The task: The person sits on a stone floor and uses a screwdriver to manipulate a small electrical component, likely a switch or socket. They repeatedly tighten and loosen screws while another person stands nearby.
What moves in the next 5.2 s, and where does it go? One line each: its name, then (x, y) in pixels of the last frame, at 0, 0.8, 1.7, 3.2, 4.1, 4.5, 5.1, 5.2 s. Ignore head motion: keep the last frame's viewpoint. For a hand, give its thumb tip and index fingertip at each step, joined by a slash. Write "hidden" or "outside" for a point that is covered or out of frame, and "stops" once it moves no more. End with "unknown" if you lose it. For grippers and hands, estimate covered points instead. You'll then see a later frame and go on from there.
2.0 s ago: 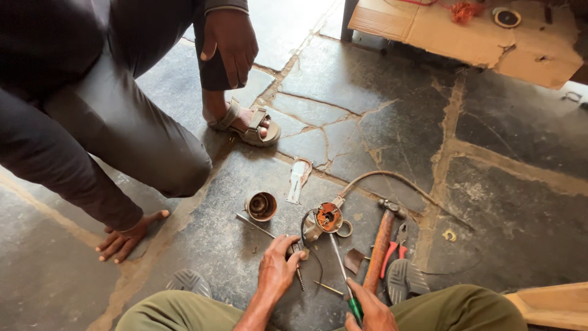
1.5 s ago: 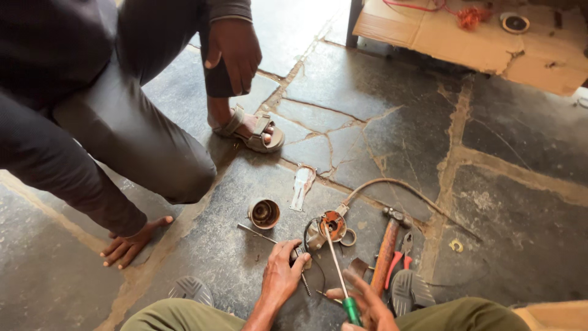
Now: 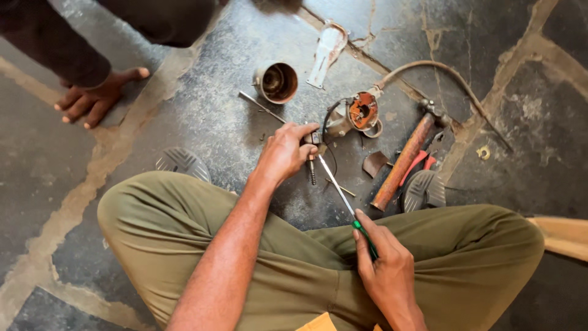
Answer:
green-handled screwdriver: (349, 208) (337, 207) (328, 205) (330, 207) (329, 201) (330, 204) stops
left hand: (315, 148)/(316, 124) (310, 151)/(311, 128) (302, 149)/(304, 126) stops
right hand: (359, 234)/(360, 210) (346, 237)/(348, 214) (334, 243)/(336, 216) (335, 242)/(337, 215) (335, 239)/(337, 213) (336, 240)/(337, 213) (341, 244)/(341, 215) (343, 244)/(342, 214)

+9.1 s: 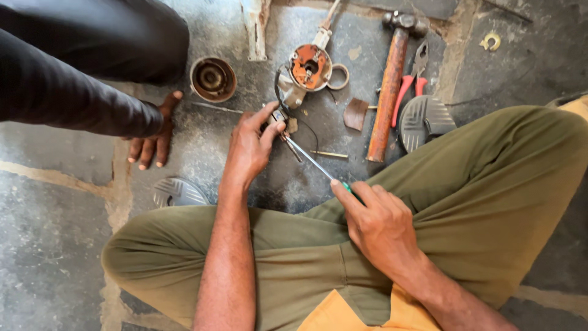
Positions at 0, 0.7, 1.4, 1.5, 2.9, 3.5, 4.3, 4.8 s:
left hand: (281, 124)/(275, 103) (281, 124)/(275, 102) (279, 124)/(274, 102) (280, 124)/(274, 103) (269, 130)/(265, 106) stops

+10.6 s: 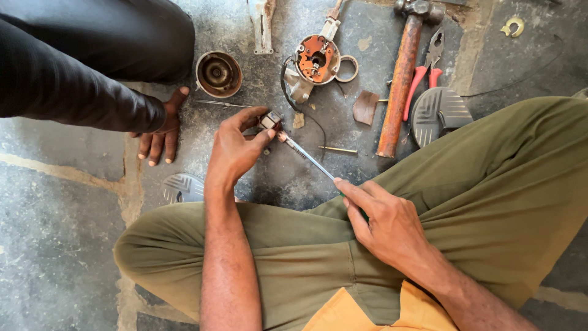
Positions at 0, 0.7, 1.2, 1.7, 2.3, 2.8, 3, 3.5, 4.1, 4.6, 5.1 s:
green-handled screwdriver: (329, 175) (324, 177) (321, 175) (321, 174) (324, 177) (333, 175) (329, 179) (324, 179) (322, 177) (317, 179) (324, 185)
small metal switch with threaded shaft: (272, 124) (272, 125) (272, 125) (274, 125) (273, 124) (273, 129) (271, 130) (270, 132) stops
left hand: (271, 132)/(264, 108) (273, 132)/(269, 109) (273, 133)/(269, 110) (275, 131)/(271, 109) (272, 131)/(268, 109) (273, 137)/(268, 112) (270, 140)/(268, 114) (268, 142)/(267, 116) (268, 141)/(266, 115) (268, 139)/(264, 122) (266, 136)/(260, 120)
right hand: (350, 207)/(338, 181) (346, 209)/(334, 183) (342, 208)/(331, 182) (340, 206)/(331, 180) (343, 211)/(332, 184) (350, 201)/(342, 180) (347, 203)/(340, 183) (343, 206)/(336, 185) (342, 205)/(330, 179) (337, 206)/(329, 185) (341, 209)/(334, 187)

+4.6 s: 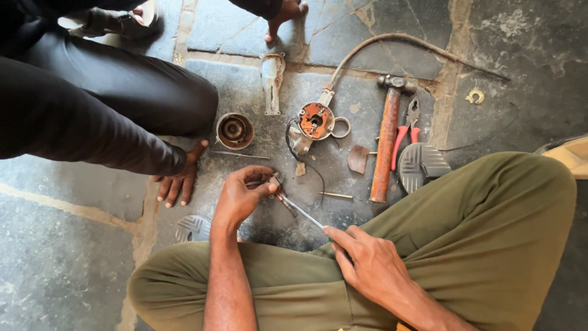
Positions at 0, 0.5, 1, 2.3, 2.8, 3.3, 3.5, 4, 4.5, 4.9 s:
green-handled screwdriver: (318, 223) (324, 229) (320, 226) (315, 178) (320, 171) (326, 164) (319, 169) (335, 204) (329, 219) (327, 220)
small metal switch with threaded shaft: (275, 186) (274, 182) (275, 183) (288, 167) (288, 152) (288, 156) (286, 157) (284, 168) (281, 173) (279, 175)
left hand: (274, 186)/(271, 171) (272, 183)/(267, 169) (272, 182)/(269, 170) (293, 166)/(280, 153) (299, 151)/(287, 133) (294, 155)/(283, 137) (291, 154)/(283, 136) (285, 161)/(280, 150) (282, 174)/(278, 158) (280, 175)/(276, 160)
right hand: (337, 249)/(329, 229) (340, 253)/(334, 231) (338, 255)/(331, 231) (343, 189)/(337, 171) unknown

